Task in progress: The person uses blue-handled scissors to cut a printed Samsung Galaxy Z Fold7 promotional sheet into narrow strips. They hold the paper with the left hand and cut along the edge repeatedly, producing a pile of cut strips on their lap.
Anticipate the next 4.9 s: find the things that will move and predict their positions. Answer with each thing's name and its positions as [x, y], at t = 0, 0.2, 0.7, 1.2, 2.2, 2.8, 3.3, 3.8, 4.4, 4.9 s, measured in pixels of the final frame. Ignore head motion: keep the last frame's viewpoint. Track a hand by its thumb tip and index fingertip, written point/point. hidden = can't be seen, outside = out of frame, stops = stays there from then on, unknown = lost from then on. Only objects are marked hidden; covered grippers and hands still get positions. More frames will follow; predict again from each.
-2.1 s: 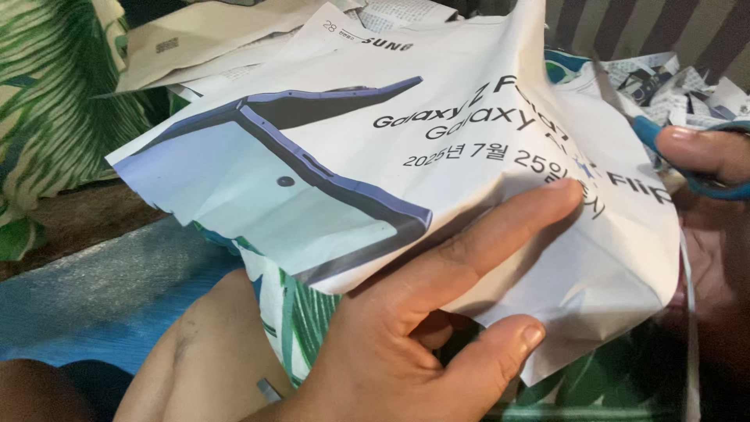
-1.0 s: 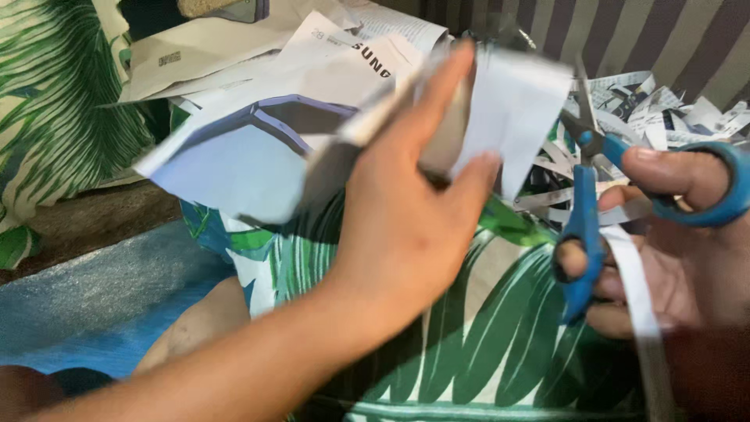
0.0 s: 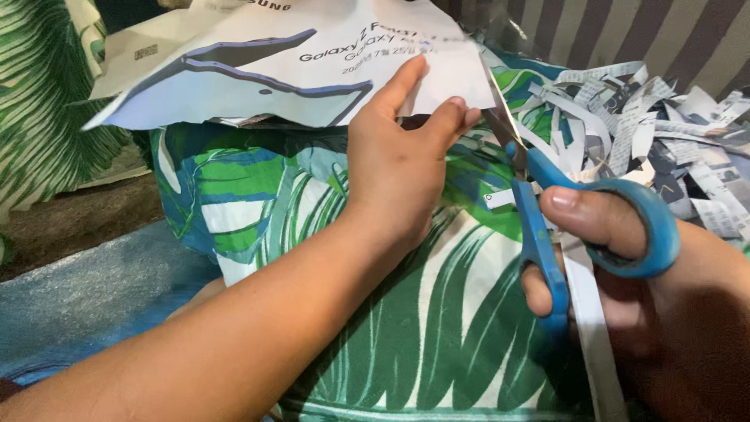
Samsung Galaxy promotional sheet: [316, 64] [326, 65] [335, 66] [334, 67] [329, 72] [339, 83] [332, 86] [332, 85] [344, 84] [342, 89]
blue-handled scissors: [530, 173] [538, 171] [543, 166] [538, 175] [532, 167] [546, 162] [540, 158] [535, 161] [548, 161] [554, 153]
long white paper strip: [589, 311] [584, 305] [579, 312] [579, 313] [576, 323] [582, 310] [597, 315] [587, 314] [585, 308] [611, 312]
left hand: [458, 101]/[429, 57] [476, 111]/[444, 56] [479, 111]/[444, 50] [481, 116]/[446, 52] [474, 107]/[438, 45] [506, 140]/[464, 60] [476, 126]/[453, 68] [473, 134]/[449, 72] [498, 136]/[482, 66] [497, 136]/[458, 51]
right hand: [543, 193]/[530, 241] [562, 190]/[536, 226] [559, 192]/[546, 245] [546, 207]/[547, 237] [533, 192]/[539, 241] [559, 184]/[549, 249] [542, 201]/[545, 227] [534, 197]/[535, 238] [576, 192]/[548, 226] [549, 172]/[545, 233]

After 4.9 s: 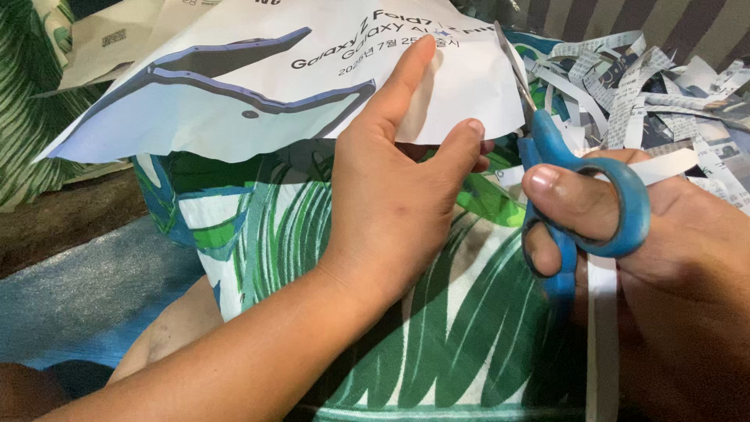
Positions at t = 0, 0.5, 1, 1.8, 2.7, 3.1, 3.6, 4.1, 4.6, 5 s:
Samsung Galaxy promotional sheet: [311, 76] [310, 75] [324, 90] [331, 91] [345, 92] [345, 106] [344, 108] [343, 106] [348, 102] [331, 101]
blue-handled scissors: [541, 138] [549, 138] [576, 141] [585, 134] [603, 123] [602, 128] [598, 127] [600, 132] [599, 130] [592, 138]
long white paper strip: [602, 302] [594, 306] [604, 301] [600, 296] [638, 296] [628, 295] [641, 292] [638, 291] [651, 290] [632, 294]
left hand: [480, 123]/[436, 31] [484, 137]/[433, 47] [505, 169]/[454, 62] [507, 187]/[472, 71] [519, 201]/[495, 68] [503, 241]/[483, 114] [497, 250]/[493, 110] [480, 244]/[492, 106] [482, 256]/[500, 114] [466, 205]/[465, 72]
right hand: [536, 159]/[534, 223] [561, 163]/[561, 241] [612, 153]/[585, 253] [592, 120]/[554, 188] [606, 148]/[592, 229] [606, 151]/[583, 217] [594, 146]/[579, 216] [624, 144]/[586, 235] [631, 141]/[601, 210] [584, 119]/[517, 215]

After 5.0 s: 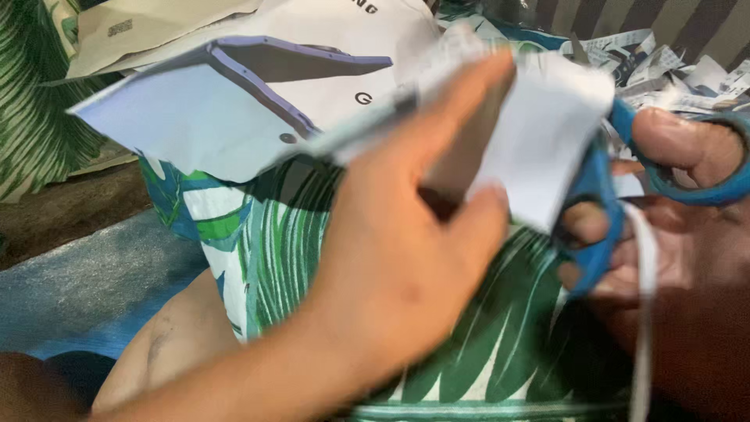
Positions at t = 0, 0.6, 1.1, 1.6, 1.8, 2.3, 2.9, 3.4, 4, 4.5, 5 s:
Samsung Galaxy promotional sheet: [352, 88] [331, 30] [313, 41] [320, 35] [322, 32] [308, 40] [317, 42] [337, 43] [335, 40] [350, 59] [346, 62]
blue-handled scissors: [612, 135] [566, 141] [544, 160] [547, 160] [550, 157] [543, 152] [563, 144] [583, 135] [580, 137] [604, 127] [591, 124]
long white paper strip: [647, 293] [596, 311] [580, 313] [592, 318] [599, 318] [609, 322] [607, 314] [624, 309] [623, 308] [632, 300] [641, 301]
left hand: [486, 199]/[492, 61] [474, 102]/outside [480, 72]/outside [493, 89]/[443, 5] [492, 89]/[442, 9] [483, 80]/outside [511, 86]/outside [531, 103]/outside [529, 100]/outside [549, 147]/[489, 39] [535, 147]/[474, 39]
right hand: [605, 115]/[529, 212] [599, 135]/[549, 187] [567, 173]/[550, 224] [567, 181]/[554, 258] [565, 187]/[561, 269] [545, 189]/[568, 204] [599, 179]/[578, 263] [583, 144]/[565, 233] [608, 168]/[586, 239] [607, 114]/[561, 226] [583, 156]/[590, 238]

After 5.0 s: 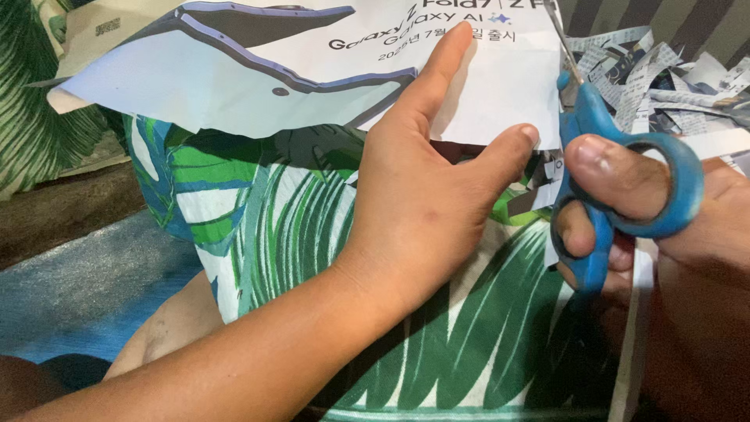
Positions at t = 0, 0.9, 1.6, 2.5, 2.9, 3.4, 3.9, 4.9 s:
Samsung Galaxy promotional sheet: [340, 61] [349, 89] [345, 88] [366, 104] [365, 104] [377, 109] [391, 115] [393, 112]
blue-handled scissors: [586, 120] [590, 114] [582, 116] [593, 123] [583, 121] [629, 94] [632, 100] [644, 87]
long white paper strip: [640, 295] [647, 285] [643, 290] [654, 284] [649, 304] [664, 277] [682, 299] [682, 312]
left hand: [527, 141]/[466, 37] [529, 203]/[474, 84] [527, 206]/[474, 86] [537, 263]/[497, 134] [538, 257]/[492, 130] [567, 272]/[531, 134] [560, 289]/[540, 140] [560, 305]/[552, 145]
right hand: [578, 152]/[588, 233] [610, 151]/[579, 224] [594, 147]/[583, 229] [616, 142]/[588, 231] [594, 150]/[588, 219] [611, 87]/[566, 153] [618, 123]/[584, 205] [639, 110]/[589, 118]

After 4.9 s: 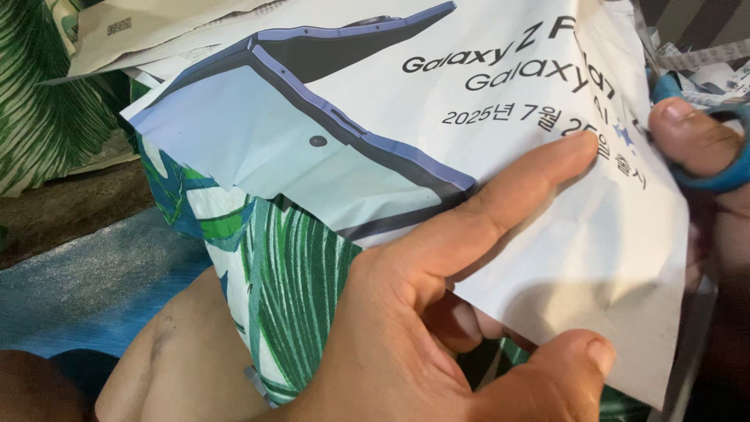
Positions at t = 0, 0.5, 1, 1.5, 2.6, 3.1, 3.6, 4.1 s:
Samsung Galaxy promotional sheet: [422, 117] [444, 122] [446, 128] [449, 125] [359, 57] [317, 35] [323, 23] [357, 34]
blue-handled scissors: [668, 96] [690, 96] [668, 101] [669, 108] [630, 124] [585, 134] [568, 145] [590, 141]
long white paper strip: [697, 328] [704, 316] [711, 304] [717, 292] [674, 281] [621, 304] [600, 313] [609, 315]
left hand: [606, 336]/[589, 159] [588, 344]/[591, 195] [572, 334]/[587, 183] [561, 335]/[590, 193] [457, 196]/[482, 84] [480, 76]/outside outside [530, 57]/outside
right hand: [664, 120]/[607, 125] [664, 114]/[613, 135] [670, 118]/[614, 127] [676, 120]/[610, 134] [678, 122]/[629, 185] [588, 137]/[568, 219] [585, 161]/[562, 221] [607, 164]/[571, 245]

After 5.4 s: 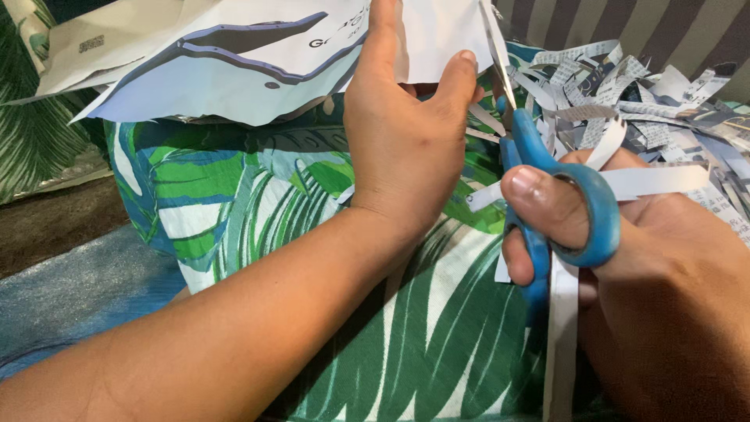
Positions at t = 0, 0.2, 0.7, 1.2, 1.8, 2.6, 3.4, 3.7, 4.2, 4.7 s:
Samsung Galaxy promotional sheet: [305, 56] [303, 56] [309, 54] [317, 65] [314, 69] [314, 77] [320, 74] [338, 74] [333, 78] [338, 96]
blue-handled scissors: [521, 141] [518, 140] [537, 133] [538, 131] [534, 132] [532, 131] [542, 134] [553, 132] [547, 133] [555, 128]
long white paper strip: [564, 305] [568, 307] [565, 293] [568, 292] [575, 297] [569, 287] [571, 284] [584, 285] [591, 290] [574, 281]
left hand: [470, 55]/outside [464, 55]/outside [485, 71]/[449, 7] [495, 97]/[433, 7] [487, 96]/[414, 14] [487, 133]/[408, 44] [490, 149]/[415, 42] [504, 167]/[431, 36] [498, 161]/[424, 40] [506, 202]/[432, 69]
right hand: [523, 167]/[532, 204] [509, 179]/[525, 195] [551, 143]/[526, 209] [546, 141]/[527, 200] [544, 148]/[532, 213] [556, 143]/[529, 210] [588, 137]/[547, 204] [584, 132]/[557, 194] [570, 149]/[548, 198] [583, 95]/[525, 154]

